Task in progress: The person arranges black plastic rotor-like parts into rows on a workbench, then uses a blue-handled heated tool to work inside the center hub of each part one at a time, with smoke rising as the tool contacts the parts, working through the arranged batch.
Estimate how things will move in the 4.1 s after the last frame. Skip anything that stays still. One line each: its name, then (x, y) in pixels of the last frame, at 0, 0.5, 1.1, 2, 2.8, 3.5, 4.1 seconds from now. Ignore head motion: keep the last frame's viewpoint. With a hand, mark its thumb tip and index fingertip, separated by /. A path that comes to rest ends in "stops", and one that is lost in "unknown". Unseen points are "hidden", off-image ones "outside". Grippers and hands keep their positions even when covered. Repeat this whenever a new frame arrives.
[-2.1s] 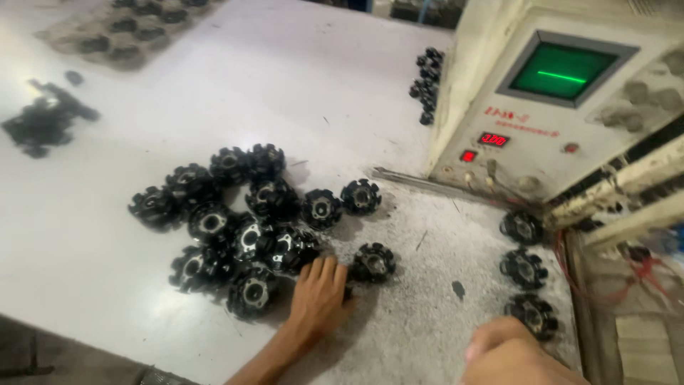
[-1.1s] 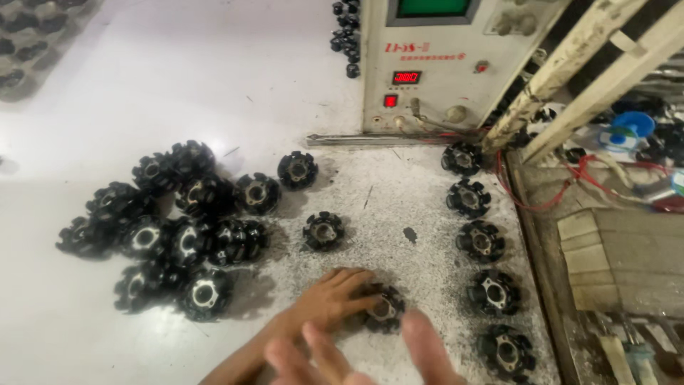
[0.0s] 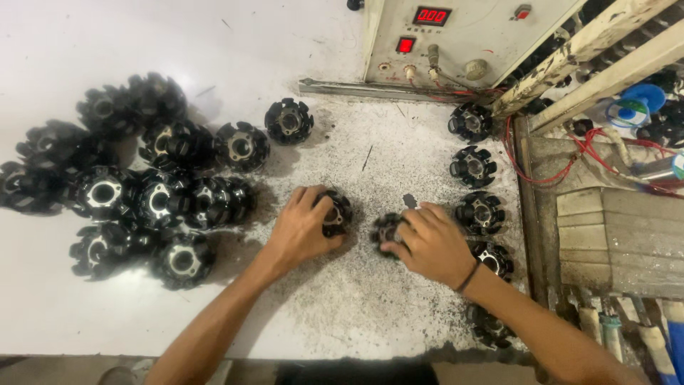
black plastic rotor: (390, 233) (402, 256) (426, 167) (427, 151) stops
black plastic rotor: (332, 212) (396, 173) (430, 116) (427, 108) stops
black plastic rotor: (289, 120) (289, 120) (289, 120) hidden (423, 197) (424, 242) (427, 237)
black plastic rotor: (240, 147) (240, 147) (240, 147) (240, 147) (240, 147) (424, 197) (430, 198)
left hand: (345, 237)/(335, 206) (391, 195)/(391, 174) (438, 139)/(434, 118) (441, 210)/(446, 177) (405, 170)/(409, 139) (427, 236)/(427, 211) (374, 187)/(375, 148)
right hand: (385, 245)/(404, 230) (399, 278)/(415, 253) (414, 187)/(431, 171) (432, 159)/(431, 133) (425, 232)/(435, 206) (428, 257)/(433, 231) (421, 270)/(437, 245)

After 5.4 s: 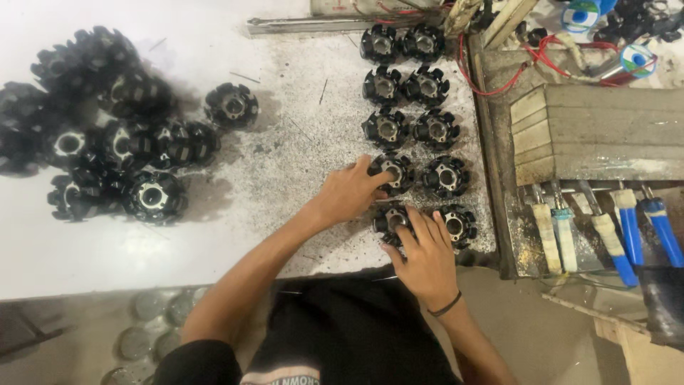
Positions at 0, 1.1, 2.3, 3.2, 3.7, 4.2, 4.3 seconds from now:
black plastic rotor: (231, 106) (283, 135) (327, 145) (339, 108) (341, 97) (344, 84) (345, 85)
black plastic rotor: hidden hidden (320, 87) (342, 57) (332, 50) stops
left hand: (387, 199)/(391, 179) (301, 154)/(287, 94) (331, 110)/(328, 82) (344, 81)/(343, 64) (241, 123)/(207, 98) (172, 117)/(136, 127) (168, 119)/(137, 129)
right hand: (384, 247)/(395, 222) (302, 168)/(295, 112) (336, 171)/(345, 146) (331, 136)/(352, 119) (345, 139)/(356, 105) (345, 108)/(354, 86) (346, 108)/(355, 87)

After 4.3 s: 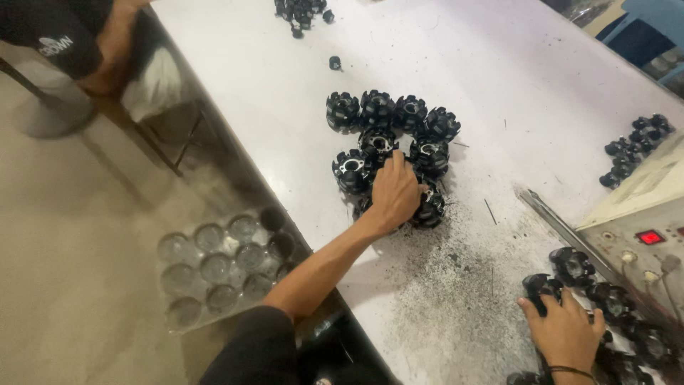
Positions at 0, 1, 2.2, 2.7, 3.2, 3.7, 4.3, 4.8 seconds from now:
black plastic rotor: (393, 169) (510, 336) (473, 375) (488, 363) (482, 357) outside outside outside
black plastic rotor: (426, 205) (426, 205) (522, 331) stops
black plastic rotor: hidden hidden (423, 214) (423, 214) (459, 243) (500, 367) stops
black plastic rotor: hidden hidden hidden hidden (441, 221) (441, 221) (439, 220) (460, 268)
left hand: (431, 190)/(409, 176) (529, 322)/(547, 308) (480, 338)/(505, 328) (466, 269)/(469, 237) (447, 270)/(452, 257) (452, 367)/(477, 356) (446, 261)/(459, 238) (398, 240)/(386, 214)
right hand: (522, 303)/(544, 299) (490, 335)/(513, 347) outside (461, 377)/(492, 373) (461, 373)/(485, 363) outside outside (450, 290)/(470, 280)

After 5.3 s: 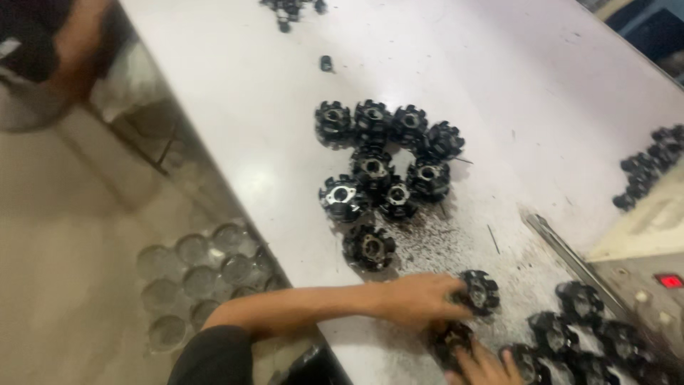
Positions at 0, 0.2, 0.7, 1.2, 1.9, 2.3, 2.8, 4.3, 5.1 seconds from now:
black plastic rotor: (451, 342) (452, 330) (503, 301) (516, 296) (518, 295) (521, 299) (529, 298) stops
black plastic rotor: (477, 292) (487, 293) (542, 269) (554, 270) stops
black plastic rotor: (429, 176) (429, 176) (429, 176) (431, 177) (474, 336) (486, 326) (489, 327) stops
black plastic rotor: hidden hidden hidden hidden (449, 215) (449, 215) (461, 301) (461, 364) (461, 364)
left hand: (445, 329)/(472, 316) (462, 309)/(483, 293) (520, 279)/(533, 273) (447, 191)/(429, 170) (474, 312)/(495, 305) (492, 301)/(516, 287) (436, 322)/(453, 302) (560, 335)/(583, 298) (371, 272)/(380, 232)
right hand: (449, 366)/(461, 334) (437, 362)/(455, 350) (474, 308)/(498, 309) (490, 318)/(513, 304) (496, 325)/(507, 307) (469, 339)/(493, 325) (465, 345)/(486, 332) (539, 339)/(571, 324) (396, 286)/(424, 242)

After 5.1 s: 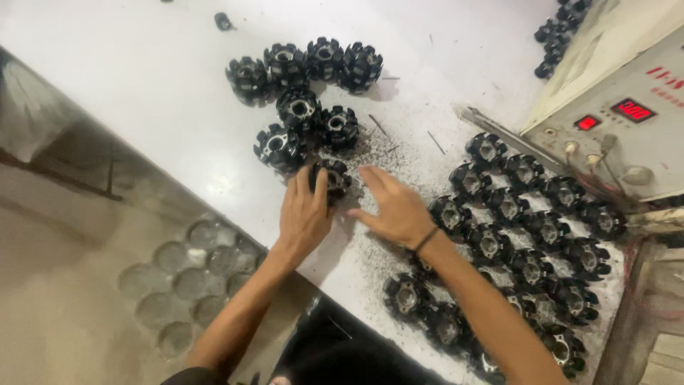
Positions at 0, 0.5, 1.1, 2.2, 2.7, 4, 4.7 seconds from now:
black plastic rotor: (329, 180) (432, 144) (451, 135) (451, 130) stops
black plastic rotor: hidden (389, 190) (428, 169) (430, 161) stops
black plastic rotor: (338, 126) (338, 126) (338, 126) (396, 178) (411, 199) (411, 189) (412, 190)
black plastic rotor: hidden hidden hidden (354, 150) (362, 162) (391, 224) (390, 227)
black plastic rotor: (279, 147) (279, 147) (279, 147) (279, 147) (279, 147) (285, 148) (360, 271)
left hand: (331, 210)/(325, 169) (382, 216)/(392, 162) (456, 150)/(457, 135) (383, 201)/(385, 183) (366, 190)/(363, 171) (306, 164)/(283, 151) (344, 296)/(357, 272)
right hand: (355, 213)/(369, 165) (433, 156)/(421, 122) (406, 186)/(425, 180) (429, 184)/(432, 170) (396, 226)/(414, 212) (407, 213)/(412, 200) (392, 257)/(396, 236)

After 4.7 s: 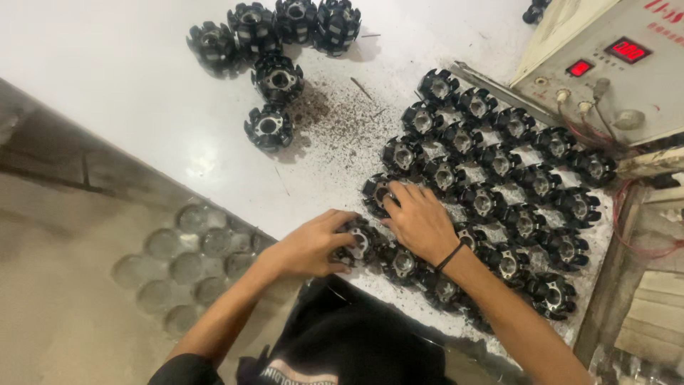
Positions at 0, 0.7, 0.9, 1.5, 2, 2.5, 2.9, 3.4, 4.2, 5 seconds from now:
black plastic rotor: (268, 127) (286, 148) (295, 156) (400, 66) stops
black plastic rotor: (278, 79) (278, 79) (278, 79) (278, 79) (302, 87) (357, 138) (363, 134) stops
black plastic rotor: hidden hidden hidden hidden (267, 76) (280, 78) (344, 177) stops
black plastic rotor: hidden hidden hidden hidden hidden hidden (284, 93) (276, 154) (324, 214) (326, 217)
left hand: (341, 268)/(352, 243) (286, 169)/(281, 138) (291, 180)/(282, 132) (378, 128)/(383, 104) (323, 123)/(313, 105) (304, 103)/(284, 89) (343, 170)/(342, 144) (275, 168)/(275, 156) (322, 240)/(324, 217) (356, 42)/outside
right hand: (385, 224)/(388, 203) (326, 179)/(311, 135) (316, 176)/(298, 126) (406, 92)/(402, 74) (381, 127)/(392, 113) (364, 167)/(370, 146) (362, 172)/(365, 152) (347, 202)/(354, 182) (353, 199)/(354, 179) (380, 126)/(387, 93)

